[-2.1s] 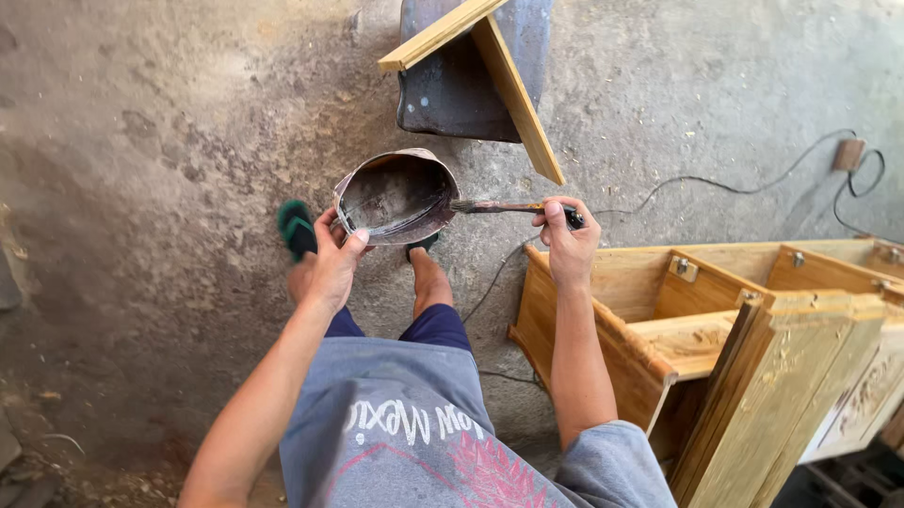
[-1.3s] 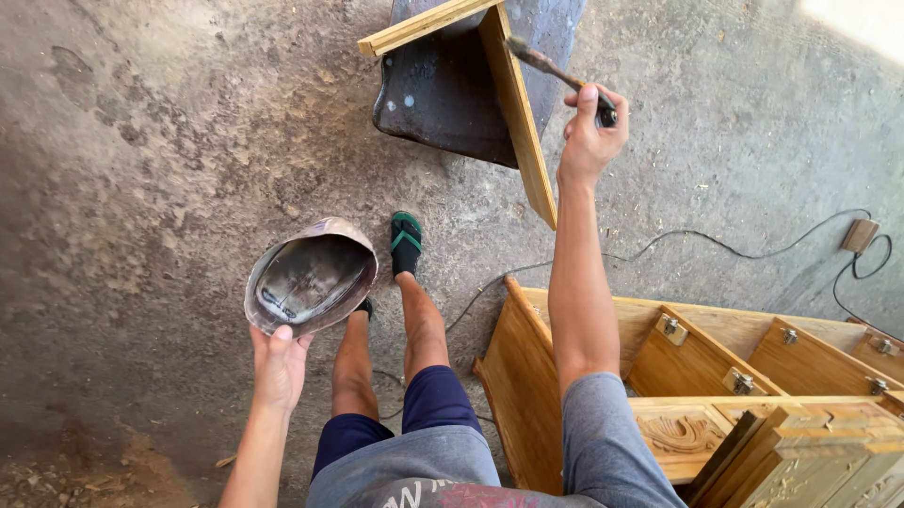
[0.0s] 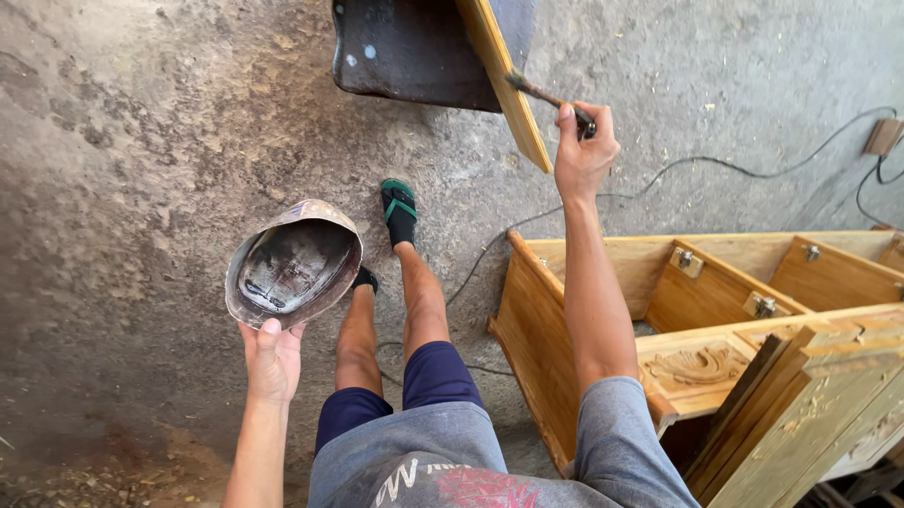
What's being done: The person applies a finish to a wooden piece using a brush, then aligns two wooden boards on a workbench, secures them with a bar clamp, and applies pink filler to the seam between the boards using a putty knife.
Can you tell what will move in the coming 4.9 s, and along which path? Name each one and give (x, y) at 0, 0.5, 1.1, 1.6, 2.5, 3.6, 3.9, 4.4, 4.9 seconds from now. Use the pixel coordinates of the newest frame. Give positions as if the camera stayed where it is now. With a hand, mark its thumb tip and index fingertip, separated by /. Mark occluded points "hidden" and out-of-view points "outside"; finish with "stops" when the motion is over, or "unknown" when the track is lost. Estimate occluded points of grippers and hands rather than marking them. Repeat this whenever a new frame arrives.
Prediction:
cut-down plastic container: (294, 267) (299, 261) (286, 231) (297, 224) (292, 248) (314, 198) (322, 160) (279, 177) (279, 168)
paintbrush: (549, 99) (570, 58) outside (578, 181) (509, 120) (446, 223) (481, 181) outside (494, 97)
left hand: (276, 321)/(250, 279) (280, 318)/(256, 278) (270, 287)/(242, 244) (280, 277)/(258, 237) (271, 312)/(243, 265) (289, 257)/(259, 231) (297, 225)/(270, 200) (248, 225)/(219, 201) (241, 220)/(215, 187)
right hand: (567, 106)/(573, 109) (595, 67)/(596, 69) (538, 3)/(544, 9) (588, 194)/(598, 194) (491, 149)/(501, 143) (469, 234)/(478, 236) (489, 207)/(505, 204) (411, 26)/(419, 12) (473, 134)/(481, 128)

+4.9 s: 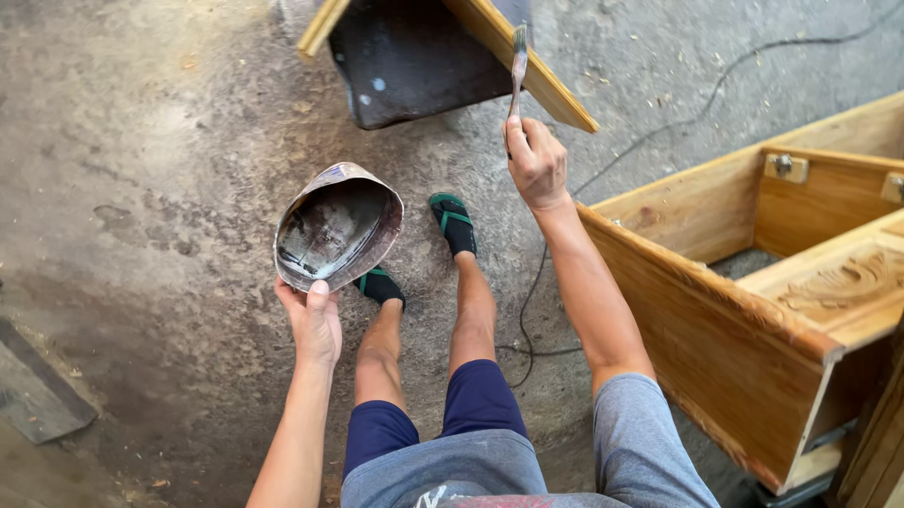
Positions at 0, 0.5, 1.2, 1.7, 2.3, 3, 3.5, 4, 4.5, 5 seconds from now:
cut-down plastic container: (338, 227) (355, 245) (378, 228) (372, 237) (344, 240) (225, 234) (198, 227) (171, 220) (235, 190) (227, 249)
paintbrush: (517, 80) (476, 53) (560, 141) (638, 177) (663, 145) (690, 109) (701, 6) outside (253, 136) (300, 183)
left hand: (321, 286)/(291, 263) (336, 299)/(305, 274) (363, 283)/(327, 247) (361, 287)/(329, 258) (347, 295)/(312, 268) (242, 292)/(232, 263) unknown
right hand: (508, 127)/(513, 117) (472, 97)/(474, 86) (557, 190)/(560, 181) (636, 199)/(647, 202) outside (732, 116)/(728, 119) outside outside (283, 141)/(283, 117) (326, 165)/(332, 156)

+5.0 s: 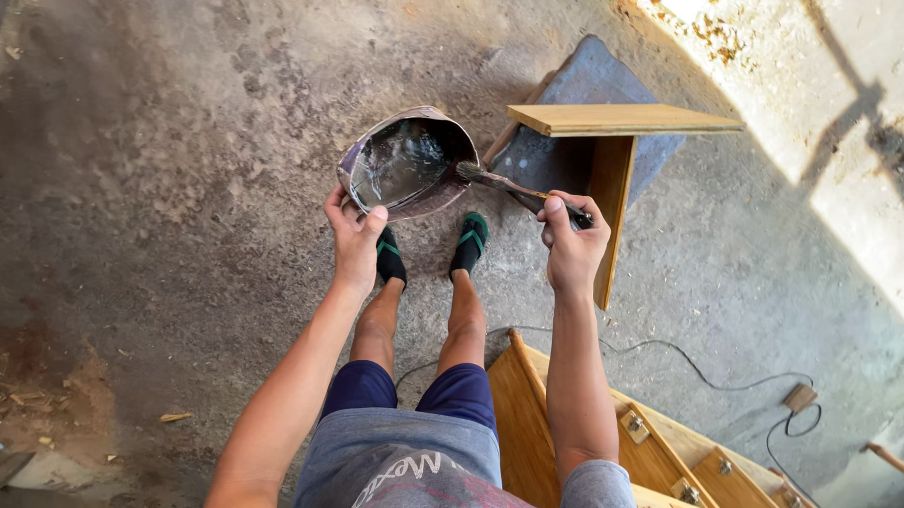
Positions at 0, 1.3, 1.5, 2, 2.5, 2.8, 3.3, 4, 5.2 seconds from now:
cut-down plastic container: (408, 164) (431, 156) (445, 150) (427, 154) (387, 170) (359, 181) (350, 186) (382, 189) (190, 212)
paintbrush: (521, 192) (723, 163) (782, 164) (740, 151) (730, 142) (603, 147) (610, 149) (780, 151) (253, 210)
left hand: (378, 210)/(345, 185) (427, 202)/(384, 174) (441, 199)/(401, 172) (424, 205)/(379, 178) (381, 225)/(341, 195) (349, 235)/(315, 210) (339, 243)/(306, 215) (384, 245)/(350, 214) (154, 294)/(134, 251)
right hand: (552, 202)/(552, 199) (749, 180)/(741, 180) (795, 180)/(789, 180) (744, 154)/(746, 158) (744, 139)/(745, 144) (606, 151)/(616, 148) (623, 146)/(625, 150) (808, 155)/(799, 164) (478, 262)/(490, 223)

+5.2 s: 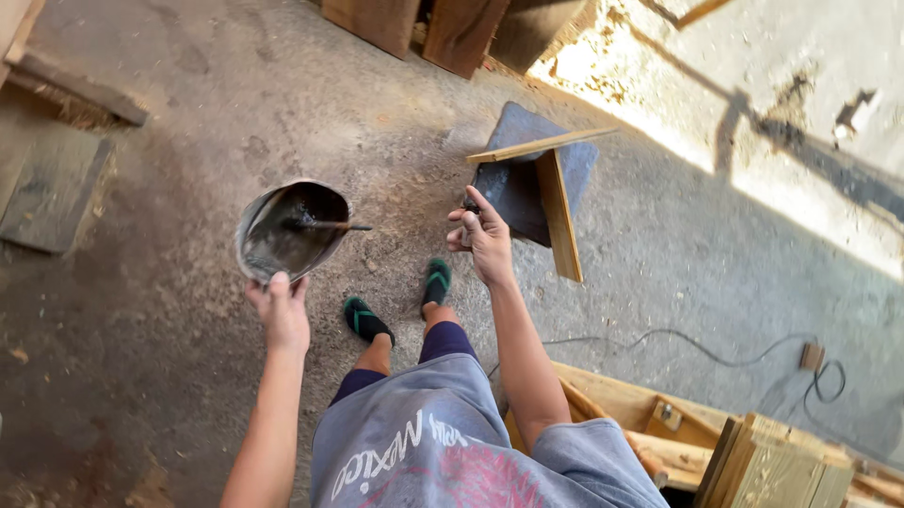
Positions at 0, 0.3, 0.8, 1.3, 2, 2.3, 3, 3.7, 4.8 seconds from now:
cut-down plastic container: (292, 231) (286, 243) (314, 238) (316, 253) (317, 273) (312, 280) (298, 280) (127, 363) outside
paintbrush: (328, 224) (319, 241) (347, 242) (346, 258) (334, 267) (329, 274) (251, 305) (164, 339) outside
small white lighter: (469, 222) (491, 216) (487, 204) (553, 317) (569, 296) (570, 302) (568, 325) hidden hidden
left hand: (281, 278)/(257, 268) (273, 281)/(250, 267) (306, 273)/(283, 253) (307, 289)/(303, 269) (327, 313)/(295, 293) (325, 319)/(290, 298) (310, 318)/(283, 293) (130, 413)/(138, 400) outside
right hand: (469, 219)/(470, 198) (503, 198)/(487, 207) (515, 197)/(486, 198) (565, 303)/(550, 307) (580, 289)/(567, 295) (586, 292)/(570, 299) (594, 305)/(575, 304) (470, 383)/(467, 411) outside

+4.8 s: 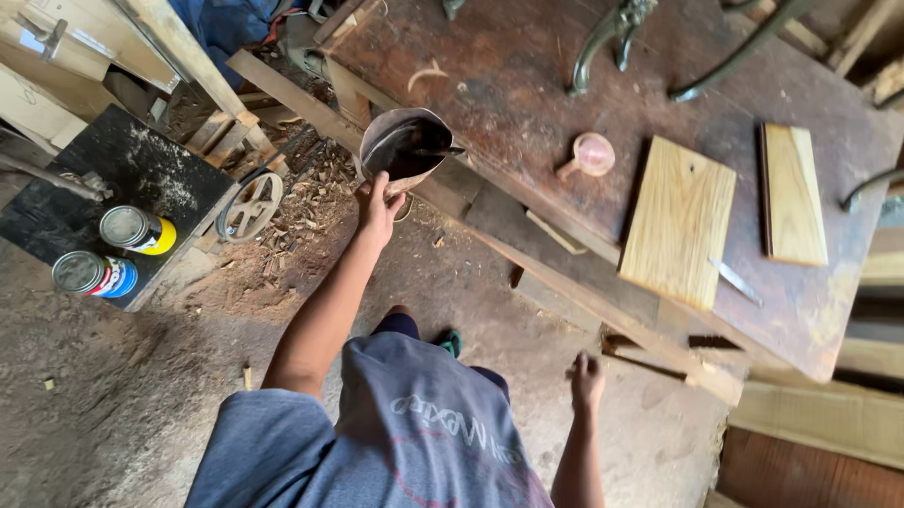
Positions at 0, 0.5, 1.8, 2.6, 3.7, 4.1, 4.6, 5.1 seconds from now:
cut-down plastic container: (405, 150) (405, 73) hidden hidden hidden hidden (384, 54) (384, 54)
paintbrush: (436, 151) (433, 68) hidden hidden hidden hidden hidden hidden
small white lighter: hidden (497, 157) hidden hidden hidden (448, 90) stops
metal putty knife blade: (736, 281) (736, 281) (736, 281) (736, 281) (758, 261) (614, 189) (594, 197) (600, 172)
round wooden paddle with pink filler: (593, 154) (593, 154) (593, 154) (593, 154) (593, 154) (593, 154) (593, 154) (576, 146)
left hand: (383, 172)/(385, 176) (389, 80)/(380, 89) (643, 268)/(648, 271) (681, 327)/(680, 329) (586, 269)/(580, 266) (529, 252)/(520, 249) (559, 186)/(546, 163) (537, 122)/(553, 110)
right hand: (582, 341)/(576, 347) (489, 146)/(492, 135) (719, 343)/(724, 343) (692, 334)/(704, 329) (756, 272)/(758, 269) (626, 200)/(623, 193) (600, 204)/(599, 201) (601, 184)/(600, 181)

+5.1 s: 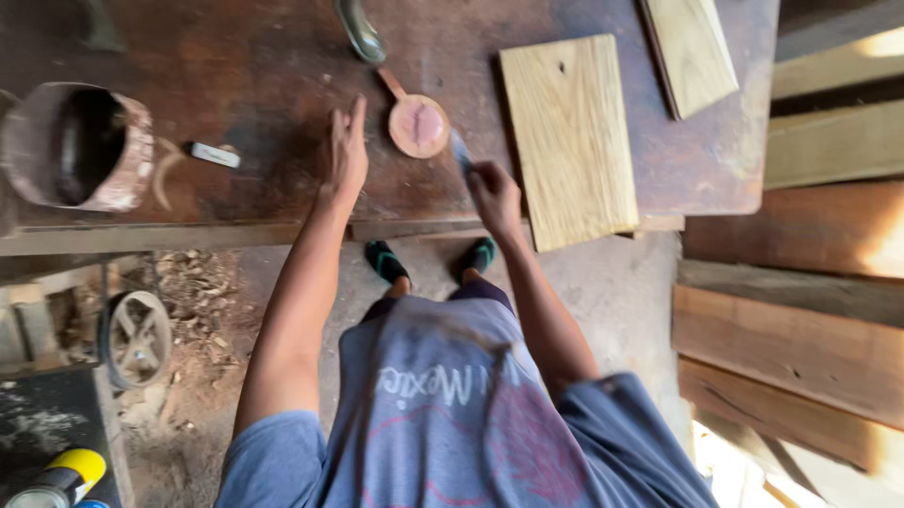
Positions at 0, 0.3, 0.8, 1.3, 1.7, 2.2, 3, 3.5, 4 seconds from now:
metal putty knife blade: (463, 158) (462, 177) (431, 150) (448, 164) stops
round wooden paddle with pink filler: (418, 126) (416, 130) (375, 129) (384, 134) stops
narrow wooden board: (691, 49) (691, 49) (691, 49) (691, 49) (650, 41) (663, 48) (690, 132) (739, 175) (792, 271)
left hand: (354, 130)/(361, 102) (371, 102)/(393, 86) (336, 164)/(329, 143) (468, 264)/(448, 252) (533, 245)/(506, 235) (568, 245)/(554, 223) (695, 202)/(704, 179) (553, 238)/(558, 217) (517, 208)/(497, 190)
right hand: (472, 177)/(470, 171) (477, 189)/(475, 181) (446, 159)/(443, 147) (708, 69)/(736, 55) (682, 82)/(697, 80) (690, 109)/(709, 95) (704, 208)/(724, 200) (741, 255)/(754, 241) (832, 282)/(831, 274)

